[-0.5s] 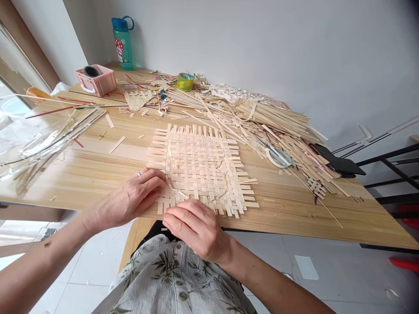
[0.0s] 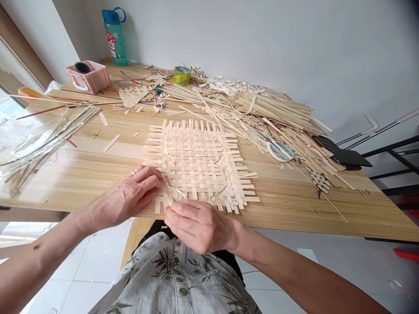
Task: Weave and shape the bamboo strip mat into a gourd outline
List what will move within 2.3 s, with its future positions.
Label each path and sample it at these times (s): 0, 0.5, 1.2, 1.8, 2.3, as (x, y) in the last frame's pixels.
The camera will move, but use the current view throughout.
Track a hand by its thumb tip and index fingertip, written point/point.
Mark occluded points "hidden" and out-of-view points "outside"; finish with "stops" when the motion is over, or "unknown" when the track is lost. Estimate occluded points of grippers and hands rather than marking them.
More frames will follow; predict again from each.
left hand: (156, 190)/(159, 195) (154, 190)/(159, 193) (155, 190)/(155, 196) (149, 188)/(161, 187) (159, 173)/(171, 167)
right hand: (169, 220)/(171, 226) (161, 218)/(156, 217) (158, 218)/(159, 219) (170, 221)/(163, 211) (214, 181)/(214, 178)

